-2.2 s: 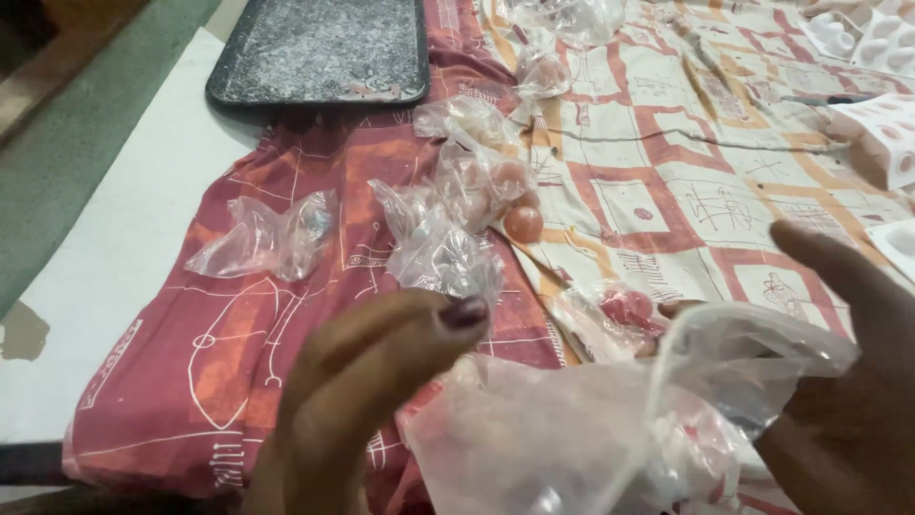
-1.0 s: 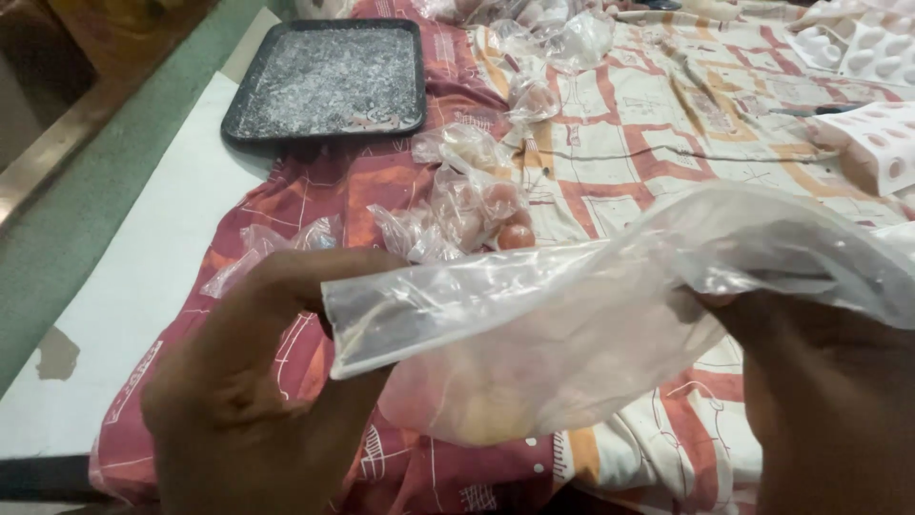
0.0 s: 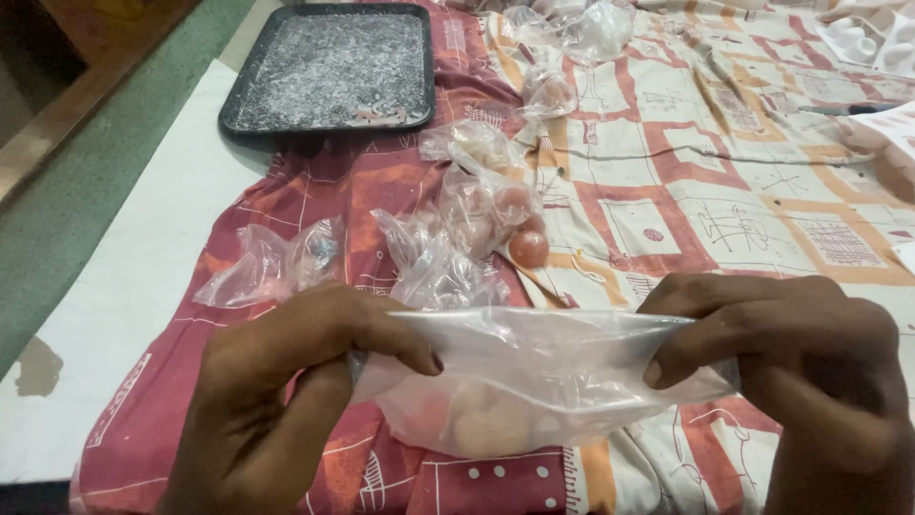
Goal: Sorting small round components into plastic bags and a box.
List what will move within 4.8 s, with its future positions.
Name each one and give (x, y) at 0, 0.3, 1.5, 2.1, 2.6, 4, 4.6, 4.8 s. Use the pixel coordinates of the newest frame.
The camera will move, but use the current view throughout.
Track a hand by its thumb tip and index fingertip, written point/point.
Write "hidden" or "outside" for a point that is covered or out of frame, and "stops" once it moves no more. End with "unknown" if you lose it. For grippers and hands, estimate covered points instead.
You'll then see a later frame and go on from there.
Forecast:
clear bag of red and cream balls: (529, 375) (512, 358) (505, 392) (500, 387) (498, 384) (496, 389) (483, 397) (474, 399)
left hand: (338, 368)/(409, 353) (424, 337)/(414, 316) (370, 412)/(412, 371) (401, 376)/(412, 349) (395, 386)/(412, 387) (443, 411)/(457, 373) (419, 363)/(419, 325) (408, 369)/(405, 316)
right hand: (720, 392)/(703, 380) (645, 352)/(645, 304) (672, 401)/(629, 353) (617, 360)/(623, 328) (621, 376)/(598, 376) (559, 392)/(571, 379) (552, 356)/(547, 315) (555, 359)/(550, 307)

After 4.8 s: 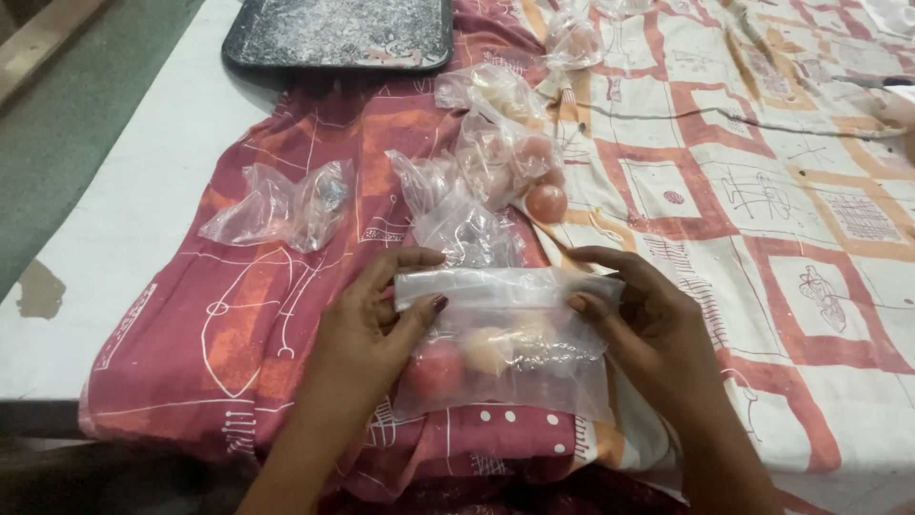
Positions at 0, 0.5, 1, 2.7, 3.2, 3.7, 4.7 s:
clear bag of red and cream balls: (500, 340) (315, 432) outside hidden hidden hidden hidden
small clear bag of grey round pieces: (467, 236) (467, 236) (467, 236) (467, 236) (467, 236) (519, 259) (563, 215)
left hand: (440, 304)/(438, 254) (189, 487)/(175, 477) outside unknown
right hand: (581, 310)/(580, 260) (428, 372)/(416, 363) outside outside (434, 271)/(429, 197) (537, 230)/(538, 207) (631, 144)/(622, 159)

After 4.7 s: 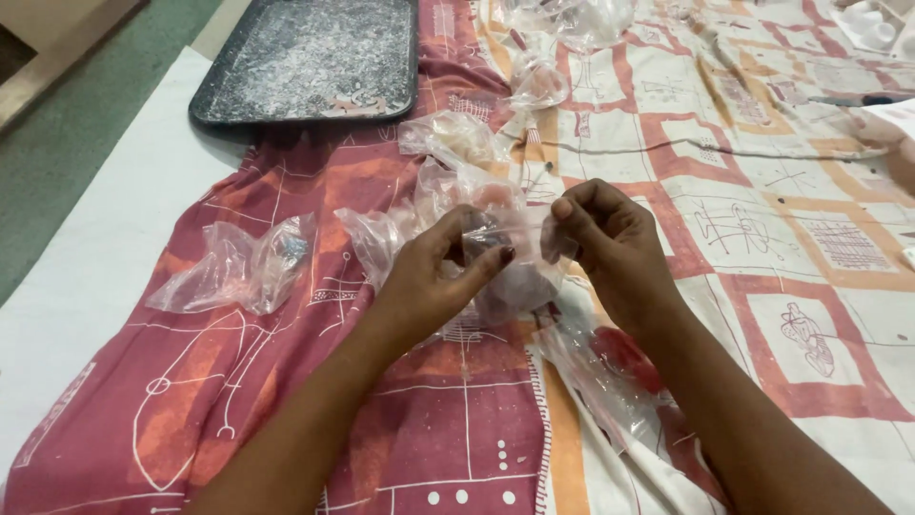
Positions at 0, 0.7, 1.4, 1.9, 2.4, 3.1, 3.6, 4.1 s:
right hand: (564, 205)/(559, 217) (532, 250)/(535, 208) (529, 247)/(525, 236) (518, 258)/(521, 244) (520, 256)/(524, 248) stops

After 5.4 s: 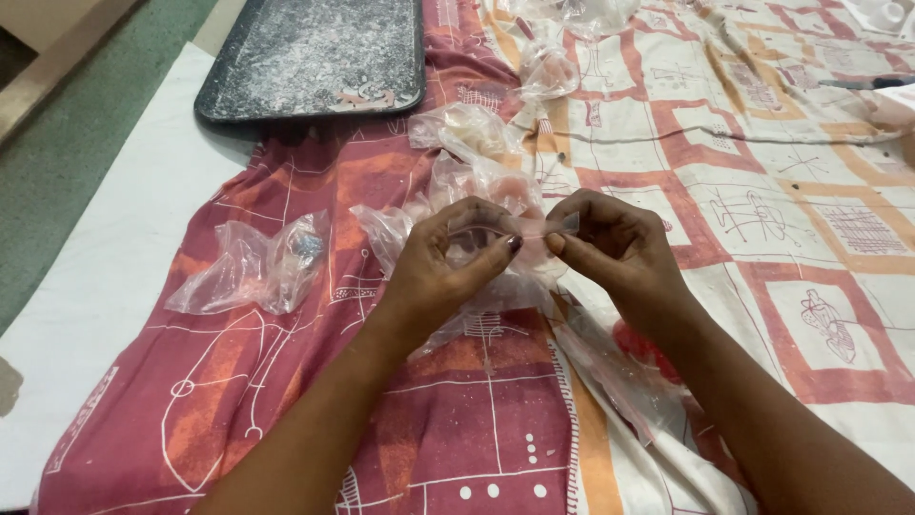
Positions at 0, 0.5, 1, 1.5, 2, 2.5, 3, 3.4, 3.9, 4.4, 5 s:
small clear bag of grey round pieces: (515, 266) (525, 261) (510, 256) (503, 258) (509, 260) (503, 261) (510, 269) (513, 283) (494, 300) (507, 292) (529, 264)
left hand: (514, 251)/(512, 236) (511, 242)/(497, 241) (501, 226)/(489, 224) (491, 223)/(477, 225) (497, 222)/(481, 224) (472, 221)/(491, 216) (501, 254)/(495, 231) (490, 244)/(479, 232) (463, 232)/(448, 214) (471, 227)/(465, 211) (537, 315)/(520, 213)
right hand: (552, 242)/(552, 238) (576, 231)/(577, 225) (567, 231)/(574, 224) (565, 229)/(566, 221) (570, 217)/(572, 211) (560, 228)/(544, 214) (534, 254)/(529, 230) (543, 242)/(532, 223) (496, 347)/(483, 266) (509, 335)/(496, 260) (526, 285)/(540, 204)

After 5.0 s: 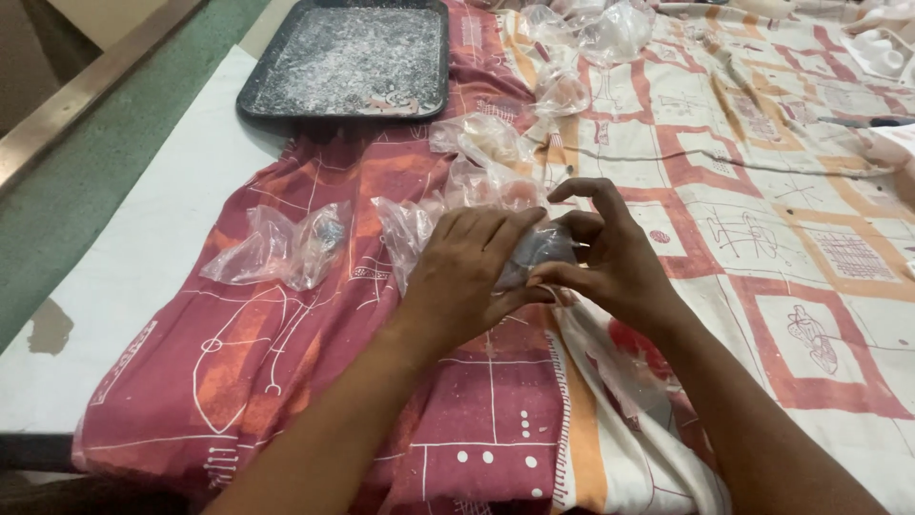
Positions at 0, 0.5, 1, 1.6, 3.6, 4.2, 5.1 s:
small clear bag of grey round pieces: (540, 255) (478, 332) outside outside hidden hidden hidden
clear bag of pink balls: (405, 239) (405, 239) (405, 239) (405, 239) (405, 239) (447, 246) (482, 222)
left hand: (546, 302)/(536, 206) (492, 371)/(477, 282) outside outside outside (456, 328)/(444, 248) (453, 176)/(439, 159)
right hand: (537, 275)/(553, 203) (535, 288)/(522, 236) (456, 338)/(447, 324) outside (438, 333)/(427, 242) (474, 271)/(464, 248) (528, 197)/(536, 179)

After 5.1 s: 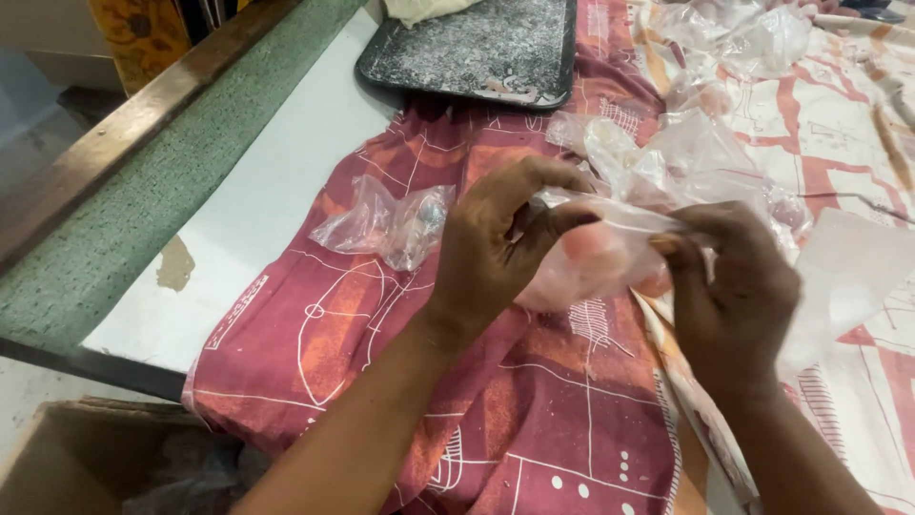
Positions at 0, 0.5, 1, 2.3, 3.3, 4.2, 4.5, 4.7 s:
clear bag of pink balls: (593, 255) (609, 288) (601, 288) (596, 285) (606, 291) (601, 288) (584, 273) (587, 274)
left hand: (588, 209)/(573, 187) (616, 262)/(604, 216) (601, 256)/(591, 223) (589, 237)/(571, 215) (594, 246)/(580, 225) (592, 241)/(564, 225) (565, 218)/(529, 208) (568, 218)/(531, 205)
right hand: (664, 241)/(679, 222) (658, 251)/(668, 241) (638, 260)/(642, 252) (631, 248)/(649, 241) (647, 253)/(650, 233) (630, 256)/(639, 247) (641, 242)/(653, 241) (646, 238)/(659, 229)

